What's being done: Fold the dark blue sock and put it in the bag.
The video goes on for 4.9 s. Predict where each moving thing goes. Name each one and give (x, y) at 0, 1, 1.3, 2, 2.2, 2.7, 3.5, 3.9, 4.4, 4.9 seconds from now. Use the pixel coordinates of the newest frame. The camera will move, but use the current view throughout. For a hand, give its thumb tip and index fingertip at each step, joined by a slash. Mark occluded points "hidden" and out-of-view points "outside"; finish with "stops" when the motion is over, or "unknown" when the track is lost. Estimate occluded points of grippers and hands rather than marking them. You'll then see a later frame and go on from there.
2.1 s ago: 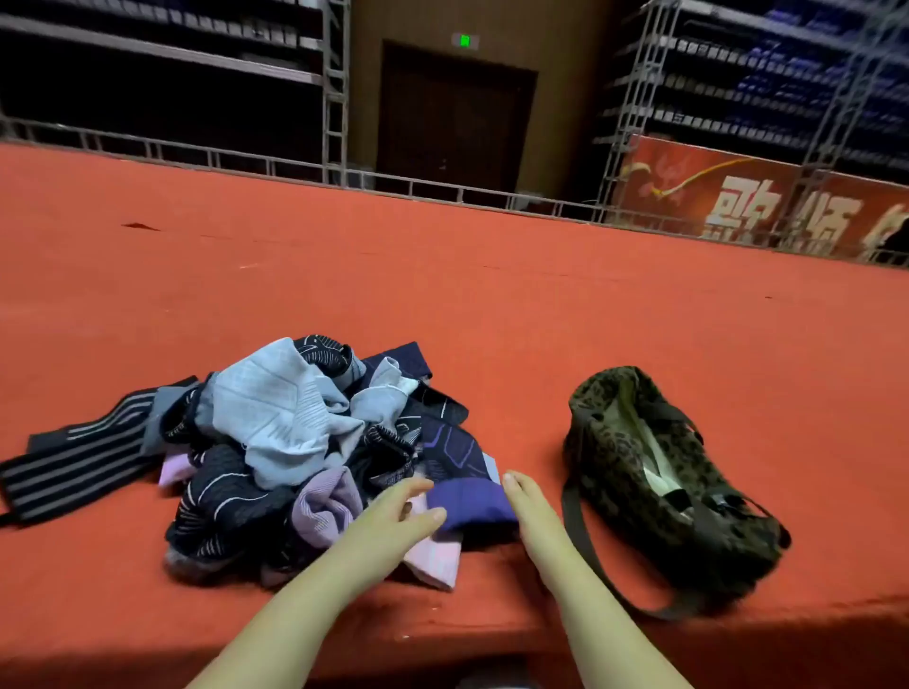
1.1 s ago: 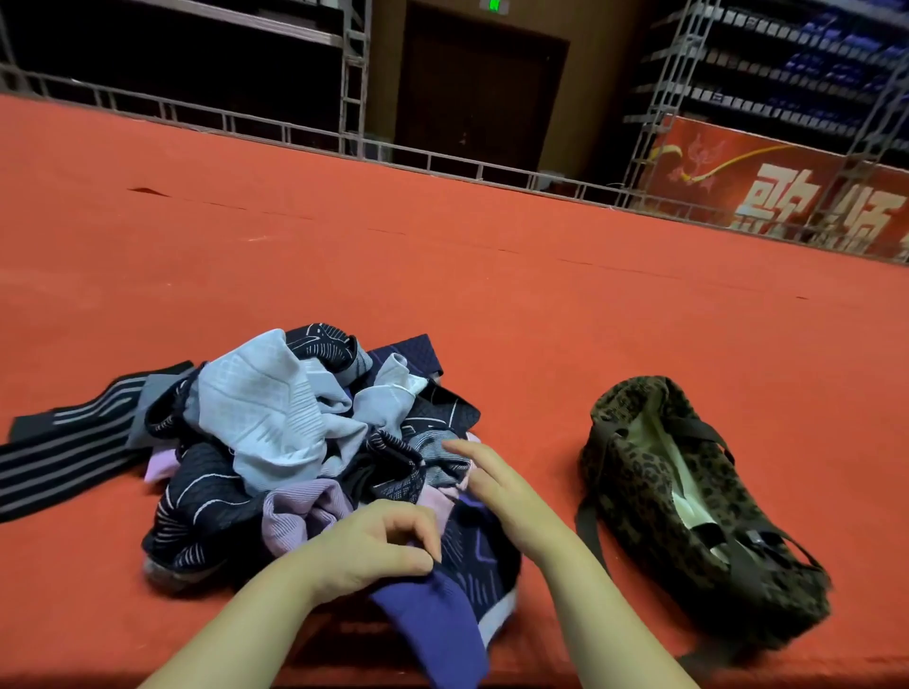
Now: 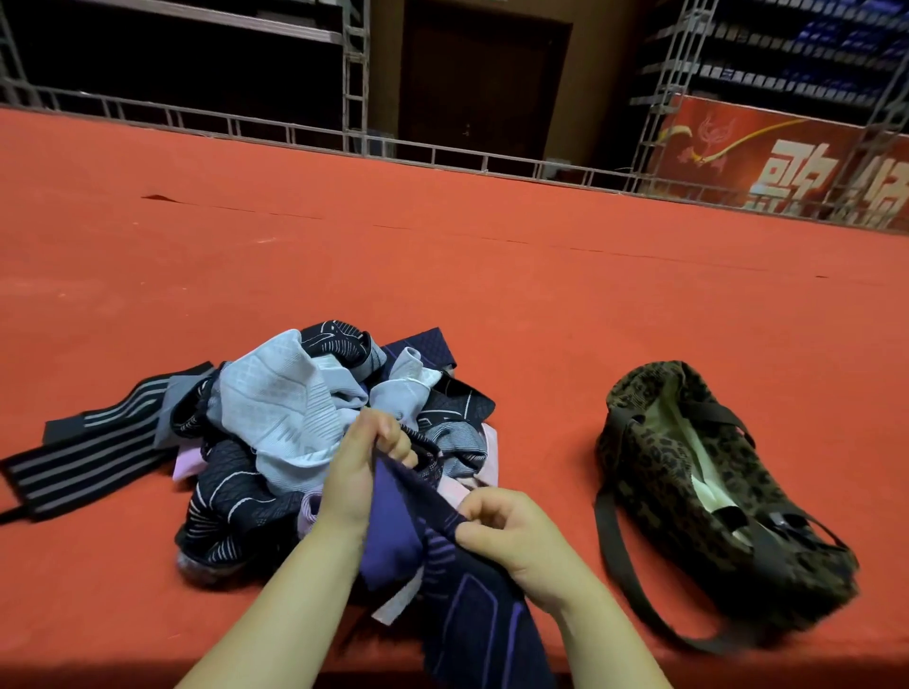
dark blue sock with purple pattern: (452, 575) (495, 560) (512, 564) (486, 584) (489, 590) (526, 593) (547, 592) (537, 553) (565, 453) (554, 565)
left hand: (393, 408)/(387, 441) (459, 499)/(457, 500) (481, 504)/(474, 508) (446, 486)/(457, 503) (459, 460)/(482, 457) (469, 449)/(475, 458) (446, 415)/(452, 411) (509, 529)/(484, 453) (528, 431)/(535, 388) (517, 594)/(512, 559)
right hand: (453, 539)/(454, 538) (505, 492)/(492, 506) (525, 500)/(504, 506) (532, 517)/(533, 533) (521, 539)/(508, 538) (537, 583)/(536, 552) (568, 545)/(552, 507) (591, 517)/(616, 479) (611, 470)/(618, 424) (590, 635)/(597, 619)

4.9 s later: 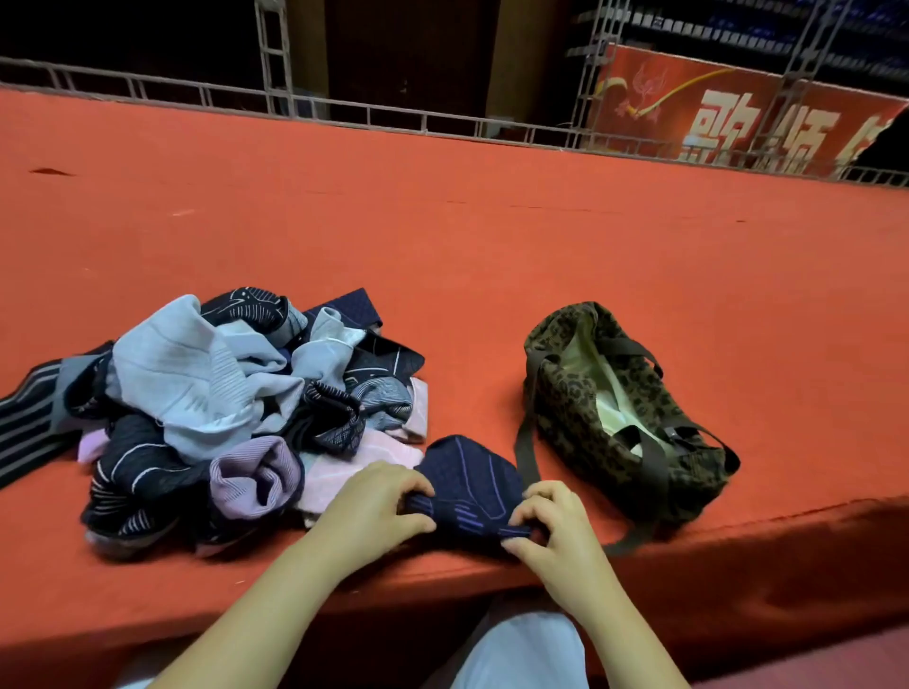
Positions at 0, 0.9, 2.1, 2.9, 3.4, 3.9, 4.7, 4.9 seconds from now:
dark blue sock with purple pattern: (469, 493) (473, 529) (470, 516) (583, 380) (590, 358) (591, 385) (584, 390) (602, 389)
left hand: (437, 523)/(435, 495) (436, 505)/(439, 494) (448, 487)/(430, 475) (557, 360)/(553, 358) (585, 347)/(584, 354) (574, 369)/(560, 375) (572, 362)/(569, 369) (544, 364)/(549, 372)
right hand: (503, 549)/(508, 533) (520, 539)/(533, 542) (505, 483)/(524, 483) (597, 367)/(611, 359) (599, 346)/(590, 357) (600, 370)/(621, 386) (586, 375)/(581, 379) (589, 357)/(601, 386)

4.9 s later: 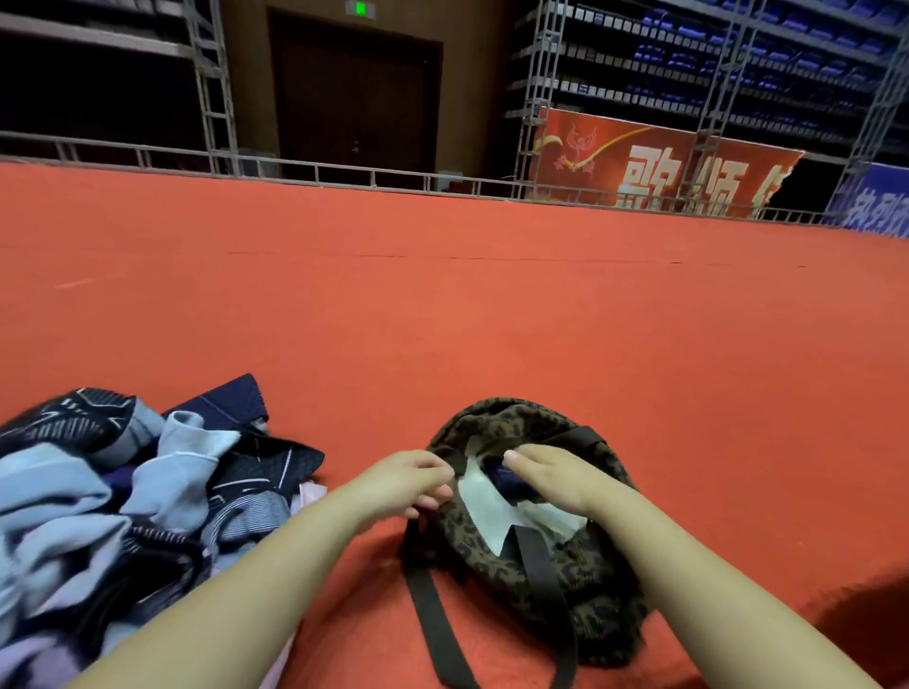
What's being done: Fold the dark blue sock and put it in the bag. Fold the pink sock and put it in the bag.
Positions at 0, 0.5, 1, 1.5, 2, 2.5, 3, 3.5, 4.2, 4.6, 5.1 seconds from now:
pink sock: (213, 626) (247, 658) (253, 675) (346, 565) (374, 544) (360, 669) (356, 666) (334, 688) outside outside outside
left hand: (450, 466)/(456, 476) (210, 622)/(218, 627) outside/(139, 668) (261, 530)/(269, 512) (300, 552)/(314, 548) (288, 687)/outside outside/(318, 655) outside outside/(267, 637) outside/(299, 664) outside
right hand: (503, 452)/(520, 486) (279, 650)/(282, 645) (249, 662)/(273, 656) (356, 511)/(365, 541) (401, 514)/(395, 526) (385, 604)/(397, 624) (376, 597)/(403, 576) outside (375, 661)/(389, 633) (377, 660)/(378, 657) outside/(384, 688)

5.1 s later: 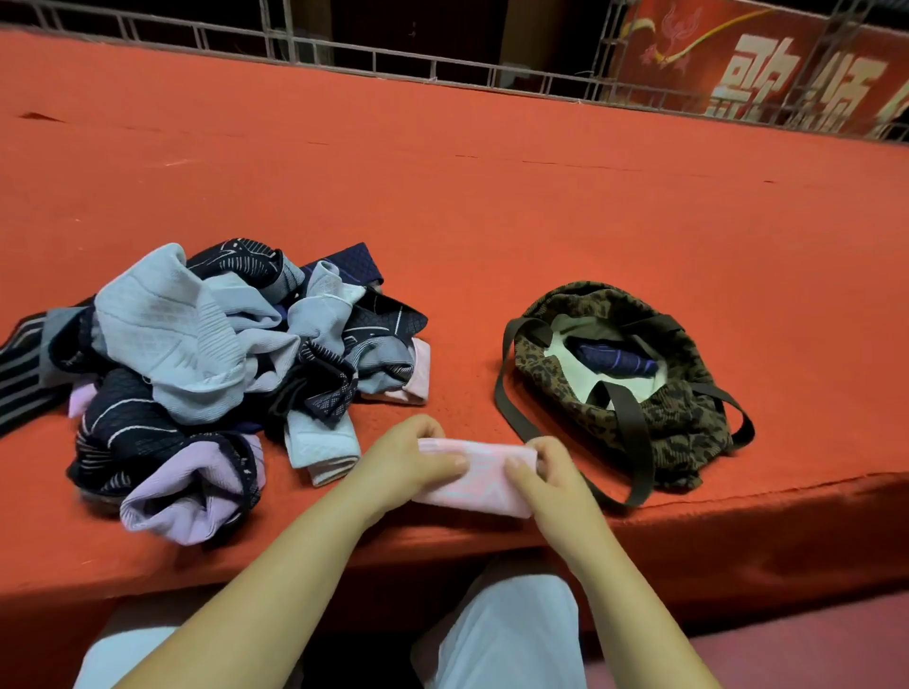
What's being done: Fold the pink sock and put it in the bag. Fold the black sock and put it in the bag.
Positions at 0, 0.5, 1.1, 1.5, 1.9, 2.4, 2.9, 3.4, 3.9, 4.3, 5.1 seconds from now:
pink sock: (477, 476) (641, 334) (618, 378) stops
black patterned sock: (318, 384) (318, 384) (318, 384) (318, 384) (318, 384) (318, 384) (322, 390) (408, 412) (441, 432) (465, 441) (406, 450)
left hand: (468, 466)/(440, 456) (622, 323)/(618, 324) (600, 371)/(579, 357) (602, 359)/(581, 356) (541, 348)/(548, 355) (342, 443)/(347, 442) (291, 450)/(313, 445) (381, 422)/(397, 383) (449, 439)/(426, 354) (415, 379)/(419, 377) (372, 410)/(395, 409)
right hand: (502, 457)/(510, 462) (667, 322)/(667, 335) (643, 375)/(669, 390) (632, 350)/(607, 384) (601, 352)/(599, 370) (369, 421)/(368, 419) (327, 369)/(328, 373) (405, 338)/(382, 348) (459, 367)/(428, 376) (480, 379)/(484, 384) (404, 372)/(413, 360)

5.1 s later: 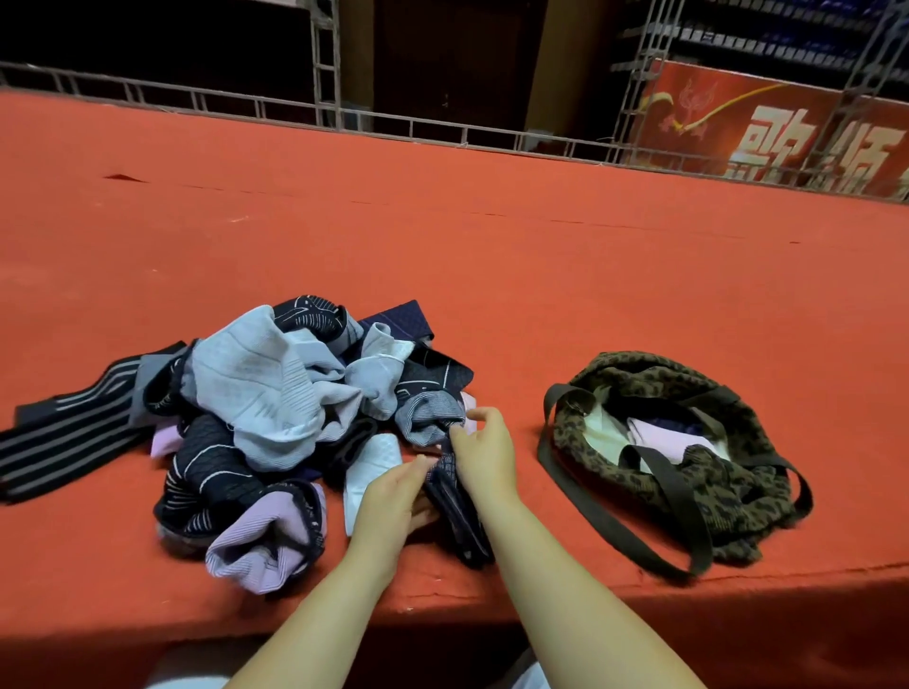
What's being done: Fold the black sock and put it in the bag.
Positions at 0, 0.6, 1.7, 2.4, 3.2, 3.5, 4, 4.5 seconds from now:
black patterned sock: (457, 504) (482, 492) (508, 530) (503, 550) (690, 431) (669, 420) (656, 403) (625, 405)
left hand: (430, 464)/(451, 464) (454, 469)/(468, 438) (490, 530)/(470, 516) (486, 554)/(468, 542) (672, 391)/(665, 415) (702, 328)/(672, 356) (655, 380)/(643, 386) (659, 343)/(653, 344)
right hand: (456, 427)/(464, 415) (540, 444)/(538, 446) (539, 543)/(555, 531) (533, 524)/(556, 542) (723, 409)/(714, 422) (699, 399)/(692, 409) (680, 378)/(685, 409) (636, 408)/(629, 386)

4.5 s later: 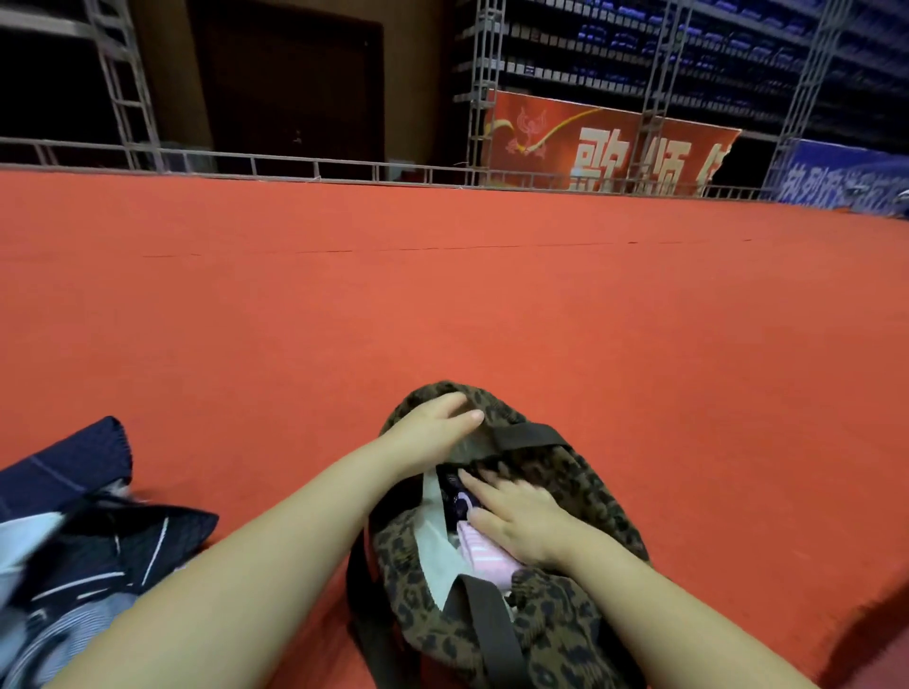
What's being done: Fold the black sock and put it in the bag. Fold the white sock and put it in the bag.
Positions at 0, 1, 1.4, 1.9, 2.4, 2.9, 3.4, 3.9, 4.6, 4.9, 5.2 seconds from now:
black patterned sock: (460, 500) (482, 494) (482, 494) (482, 494) (482, 494) (482, 494) (482, 494) (482, 494) (482, 494) hidden hidden
white sock: outside outside outside outside outside outside outside outside (505, 600) (487, 522) (491, 474)
left hand: (479, 413)/(477, 410) outside outside outside outside outside outside outside (444, 591)/(433, 557) (468, 534)/(475, 506) (469, 473)/(472, 455)
right hand: (470, 507)/(462, 469) outside outside outside outside outside outside outside (548, 598)/(540, 571) (524, 484)/(504, 502) (519, 440)/(496, 448)

